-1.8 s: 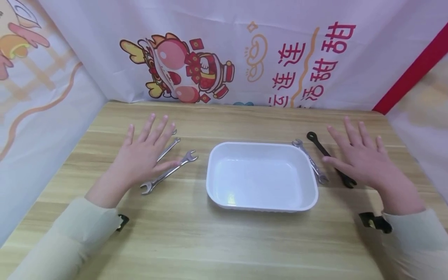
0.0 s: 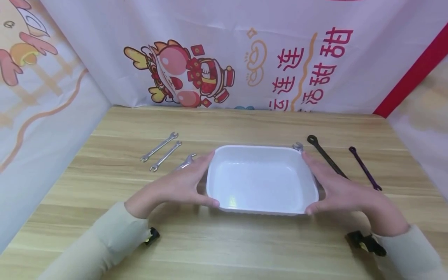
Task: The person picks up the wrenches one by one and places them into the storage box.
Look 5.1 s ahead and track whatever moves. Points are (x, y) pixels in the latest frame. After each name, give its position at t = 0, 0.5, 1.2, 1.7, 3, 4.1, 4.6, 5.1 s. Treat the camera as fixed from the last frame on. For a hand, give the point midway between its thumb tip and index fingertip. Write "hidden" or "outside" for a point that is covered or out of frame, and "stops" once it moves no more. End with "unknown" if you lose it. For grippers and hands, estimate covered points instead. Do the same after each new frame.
white plastic storage box: (262, 180) (259, 176) (253, 165) (249, 158) (252, 157) stops
silver open-end wrench: (300, 149) (300, 149) (300, 149) (300, 149) (300, 149) (300, 149) (314, 166) (317, 168)
left hand: (218, 175) (217, 172) (214, 161) (212, 154) (218, 152) (218, 152) unknown
right hand: (298, 179) (295, 174) (287, 162) (281, 153) (288, 151) (302, 163) (305, 165) (307, 171)

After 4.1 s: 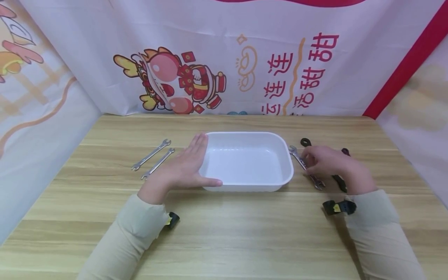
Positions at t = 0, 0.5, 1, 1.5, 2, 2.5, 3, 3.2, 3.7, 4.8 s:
silver open-end wrench: (306, 167) (307, 166) (309, 168) (311, 168) (313, 168) (316, 165) (320, 155) (322, 153) (320, 145) (282, 157)
right hand: (296, 166) (298, 167) (301, 173) (303, 175) (305, 173) (306, 168) (313, 161) (315, 157) (313, 152) (279, 163)

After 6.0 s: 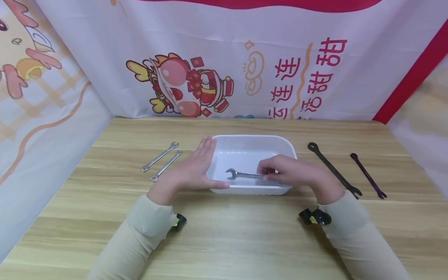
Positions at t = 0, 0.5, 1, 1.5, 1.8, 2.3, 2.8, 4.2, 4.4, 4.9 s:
right hand: (256, 180) (257, 182) (257, 183) (258, 184) (257, 183) (255, 182) (254, 179) (275, 158) (280, 155) (292, 148)

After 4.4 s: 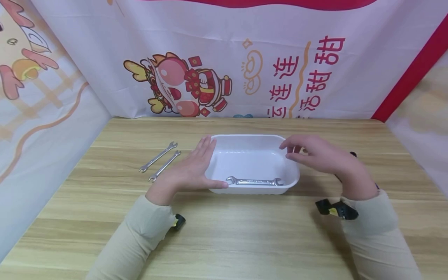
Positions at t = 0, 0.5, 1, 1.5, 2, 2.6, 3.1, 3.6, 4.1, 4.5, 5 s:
right hand: (279, 155) (291, 147) (304, 144) (311, 148) (319, 153) (325, 161) (325, 165) (321, 167) stops

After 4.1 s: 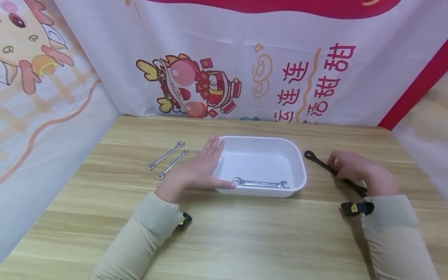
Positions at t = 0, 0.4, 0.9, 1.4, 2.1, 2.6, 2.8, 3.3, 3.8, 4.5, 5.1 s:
black combination wrench: (337, 173) (337, 173) (337, 173) (338, 172) (341, 164) (344, 156) (344, 155) (344, 153) (339, 151) (324, 153) (301, 154)
right hand: (326, 172) (328, 172) (328, 174) (328, 173) (331, 165) (334, 158) (334, 157) (334, 155) (329, 153) (315, 155) (294, 156)

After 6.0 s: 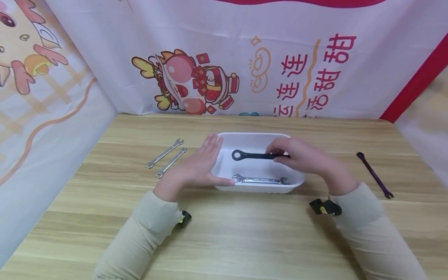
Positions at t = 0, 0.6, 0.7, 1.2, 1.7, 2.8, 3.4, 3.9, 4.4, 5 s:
black combination wrench: (270, 156) (260, 163) (259, 164) (257, 166) (257, 169) (258, 173) stops
right hand: (265, 158) (254, 165) (254, 166) (251, 168) (252, 171) (252, 175) (252, 176) (252, 177) (255, 175) (258, 171)

